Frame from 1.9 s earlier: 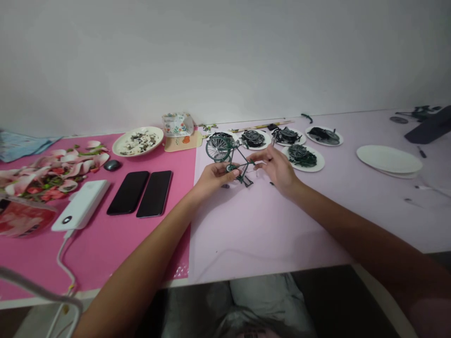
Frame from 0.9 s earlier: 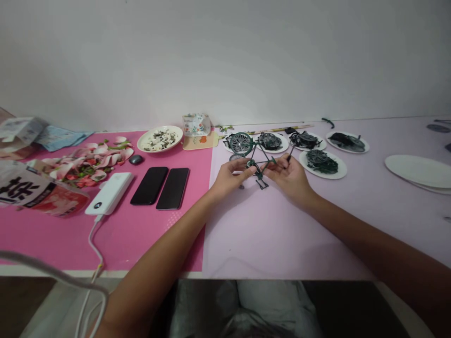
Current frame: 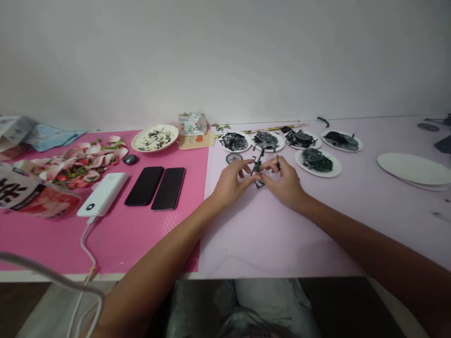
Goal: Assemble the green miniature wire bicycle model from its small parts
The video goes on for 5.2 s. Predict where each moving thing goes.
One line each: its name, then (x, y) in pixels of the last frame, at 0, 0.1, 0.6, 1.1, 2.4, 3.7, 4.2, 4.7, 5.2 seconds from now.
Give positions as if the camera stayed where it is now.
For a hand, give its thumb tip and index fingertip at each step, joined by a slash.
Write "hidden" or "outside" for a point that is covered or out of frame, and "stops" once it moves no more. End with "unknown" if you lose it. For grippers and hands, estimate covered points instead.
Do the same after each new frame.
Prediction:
green miniature bicycle model: (258, 164) (255, 163) (247, 157) (248, 157) (250, 160) (247, 161) (247, 162) (236, 157) (245, 156)
small black screwdriver: (278, 162) (275, 166) (273, 168) (271, 170) (263, 173) (259, 170) (260, 169) (293, 148) (272, 167)
left hand: (260, 178)/(255, 163) (257, 177)/(256, 167) (249, 170)/(248, 167) (248, 172)/(249, 169) (245, 175)/(248, 171) (245, 173)/(246, 170) (250, 172)/(247, 169) (246, 162)/(236, 160) (249, 168)/(245, 166)
right hand: (258, 174)/(273, 174) (258, 176)/(268, 176) (267, 170)/(266, 178) (262, 169)/(267, 177) (266, 165)/(269, 183) (258, 170)/(264, 175) (263, 166)/(264, 176) (281, 146)/(283, 148) (263, 163)/(267, 171)

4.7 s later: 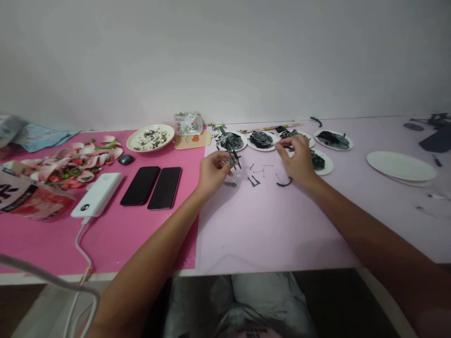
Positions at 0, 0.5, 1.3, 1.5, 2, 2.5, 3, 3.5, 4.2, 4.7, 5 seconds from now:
green miniature bicycle model: (231, 156) (240, 155) (243, 157) stops
small black screwdriver: (287, 146) (266, 166) (268, 168) (267, 167) (268, 169) (266, 168) (265, 167) (261, 169) stops
left hand: (241, 161)/(232, 159) (244, 167)/(240, 165) (243, 170)/(243, 168) (243, 170)/(243, 168) (243, 170)/(243, 168) (243, 171)/(242, 168) (248, 171)/(242, 168) (240, 173)/(242, 169) (241, 172)/(242, 170) stops
right hand: (275, 145)/(277, 147) (258, 161)/(262, 170) (257, 165)/(262, 173) (257, 165)/(262, 173) (257, 166)/(263, 174) (255, 167)/(259, 172) (254, 168)/(255, 169) (253, 167)/(260, 176) (253, 170)/(255, 171) (253, 168)/(261, 175) (253, 167)/(260, 175)

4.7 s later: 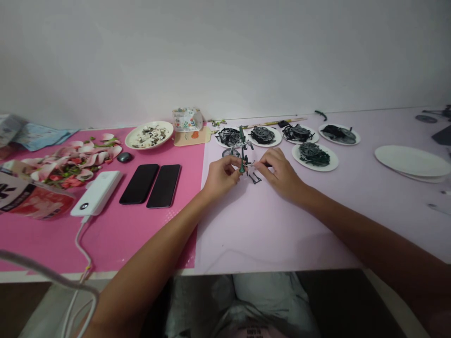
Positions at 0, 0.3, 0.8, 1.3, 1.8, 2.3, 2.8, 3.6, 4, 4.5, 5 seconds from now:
green miniature bicycle model: (244, 157) (244, 157) (243, 157) (243, 159) (241, 161) (238, 160) (235, 155) (218, 144) (224, 150) (228, 152) (231, 155)
small black screwdriver: (264, 165) (265, 166) (265, 164) (264, 163) (280, 152) (277, 157) (278, 158) (280, 160) (280, 160) (280, 160) hidden
small flat grey bicycle part: hidden hidden hidden hidden hidden (233, 181) (233, 181) (233, 181) (239, 178) (247, 173) (258, 160)
left hand: (244, 170)/(243, 166) (245, 169)/(243, 166) (246, 169)/(243, 166) (245, 169)/(243, 166) (246, 168)/(241, 165) (245, 166)/(239, 164) (246, 160)/(235, 158) (230, 147)/(219, 147) (235, 154)/(223, 152) (241, 156)/(227, 154) (241, 156)/(229, 154)
right hand: (255, 165)/(262, 172) (254, 164)/(262, 172) (254, 165)/(258, 169) (254, 165)/(256, 168) (267, 150)/(269, 155) (267, 155)/(272, 158) (262, 166)/(248, 166) (248, 179)/(240, 175) (241, 189)/(236, 190) (247, 177)/(241, 177) (267, 158)/(258, 160)

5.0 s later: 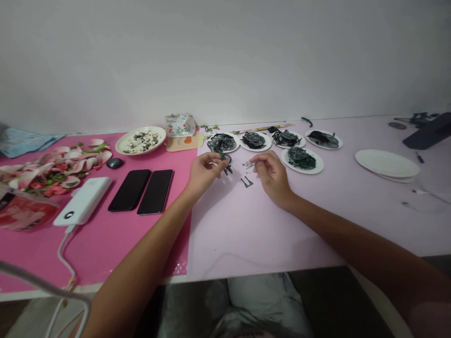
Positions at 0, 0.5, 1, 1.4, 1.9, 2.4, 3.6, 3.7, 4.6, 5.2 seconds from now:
green miniature bicycle model: (223, 160) (228, 162) (229, 163) (230, 164) (231, 166) (234, 165) (239, 168) (239, 169) (243, 170) (245, 170)
small flat grey bicycle part: (248, 164) (242, 166) (240, 166) (239, 171) hidden hidden hidden hidden hidden hidden
left hand: (233, 161)/(221, 159) (240, 170)/(230, 166) (239, 170)/(230, 166) (240, 172)/(232, 168) (242, 175)/(235, 170) (244, 175)/(236, 171) (243, 171)/(234, 171) (243, 172)/(237, 172) (247, 171)/(239, 179) (248, 172)/(242, 177)
right hand: (257, 162)/(249, 164) (247, 172)/(241, 169) (246, 172)/(241, 170) (245, 173)/(241, 173) (245, 173)/(239, 174) (246, 174)/(242, 175) (249, 166)/(247, 166) (246, 170)/(242, 170) stops

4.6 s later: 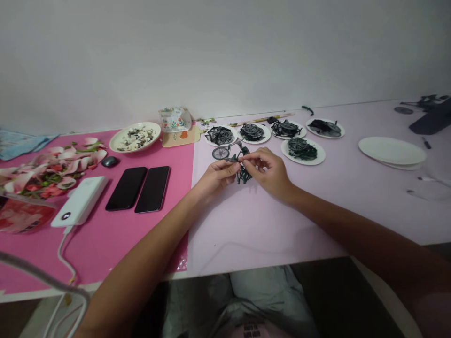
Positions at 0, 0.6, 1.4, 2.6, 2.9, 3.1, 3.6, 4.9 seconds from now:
green miniature bicycle model: (240, 163) (242, 163) (243, 163) (229, 156) (233, 159) (237, 161) (238, 164) (234, 160)
left hand: (244, 164)/(237, 173) (245, 165)/(240, 171) (248, 169)/(243, 169) (234, 157)/(228, 154) (232, 158)/(226, 161) (236, 162)/(232, 165) (238, 166)/(237, 167) (238, 163)/(232, 159)
right hand: (244, 163)/(239, 162) (246, 161)/(241, 163) (248, 162)/(244, 163) (260, 145)/(262, 154) (253, 151)/(252, 155) (247, 159)/(243, 160) (243, 166)/(238, 167) (249, 159)/(244, 163)

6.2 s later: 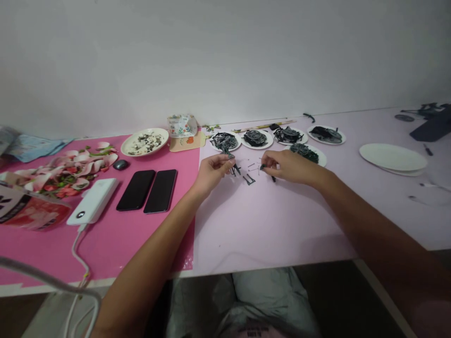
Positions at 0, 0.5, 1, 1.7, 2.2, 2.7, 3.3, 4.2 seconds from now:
green miniature bicycle model: (230, 159) (230, 160) (238, 164) (235, 164) (236, 165) (237, 166) (243, 167) (244, 166)
curved dark green mudguard: (269, 173) (247, 193) stops
left hand: (241, 161)/(234, 161) (239, 154)/(231, 162) (246, 159)/(239, 165) (240, 160)/(236, 164) (242, 160)/(236, 164) (242, 163)/(238, 162) (245, 169)/(250, 167) (159, 170)/(153, 173)
right hand: (266, 171)/(264, 168) (245, 186)/(247, 179) (244, 178)/(258, 185) (245, 178)/(246, 182) (244, 177)/(247, 180) (244, 173)/(247, 166) (247, 172)/(245, 165) (249, 171)/(248, 168)

